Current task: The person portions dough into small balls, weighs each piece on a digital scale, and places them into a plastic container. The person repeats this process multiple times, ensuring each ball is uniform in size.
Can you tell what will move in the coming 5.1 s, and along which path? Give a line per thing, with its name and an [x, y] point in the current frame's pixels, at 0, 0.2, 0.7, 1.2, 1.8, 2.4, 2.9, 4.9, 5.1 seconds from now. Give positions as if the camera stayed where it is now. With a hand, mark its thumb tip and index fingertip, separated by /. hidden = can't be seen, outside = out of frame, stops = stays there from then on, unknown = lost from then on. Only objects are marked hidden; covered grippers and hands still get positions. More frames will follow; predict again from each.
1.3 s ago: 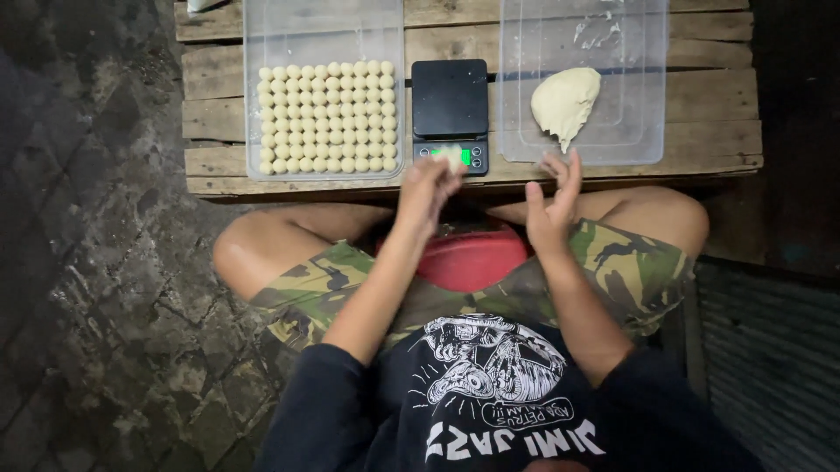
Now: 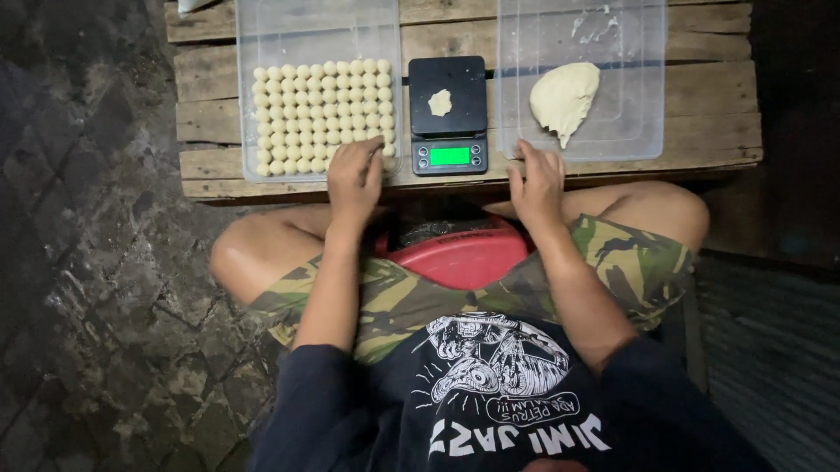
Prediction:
small dough piece: [440, 102] [440, 102] [440, 102] [440, 102] [435, 102] [410, 205] [476, 234] hidden hidden
left hand: [379, 149]/[384, 139] [357, 147]/[363, 140] [356, 143]/[364, 149] [364, 141]/[369, 139] [382, 144]/[390, 136] [397, 172]/[418, 173] [447, 222]/[482, 172] [463, 225]/[471, 177] [474, 205]/[488, 184]
right hand: [510, 165]/[519, 141] [514, 163]/[523, 144] [488, 118]/[492, 92] [450, 94]/[432, 78] [434, 112]/[439, 96] [421, 251]/[430, 193] [486, 270]/[506, 169] [508, 169]/[499, 156] [472, 226]/[490, 166]

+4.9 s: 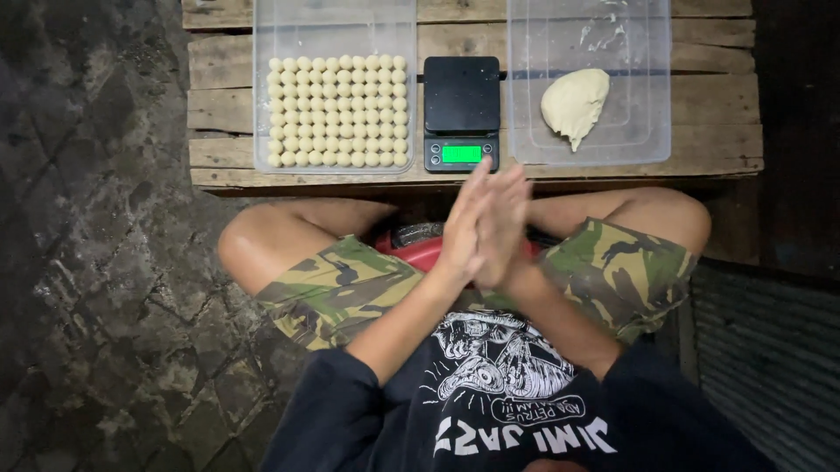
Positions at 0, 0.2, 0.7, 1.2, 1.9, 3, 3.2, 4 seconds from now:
small dough piece: hidden hidden [466, 223] [364, 67] hidden [402, 53] stops
left hand: [480, 223]/[489, 177] [488, 205]/[501, 186] [463, 215]/[472, 200] [373, 64]/[373, 69] [418, 48]/[396, 37] [559, 182]/[571, 164] stops
right hand: [524, 172]/[520, 157] [489, 225]/[510, 166] [531, 199]/[572, 138] [617, 161]/[650, 138] [614, 151]/[648, 131] [579, 138]/[592, 119] [589, 136]/[589, 125] [579, 142]/[598, 117]

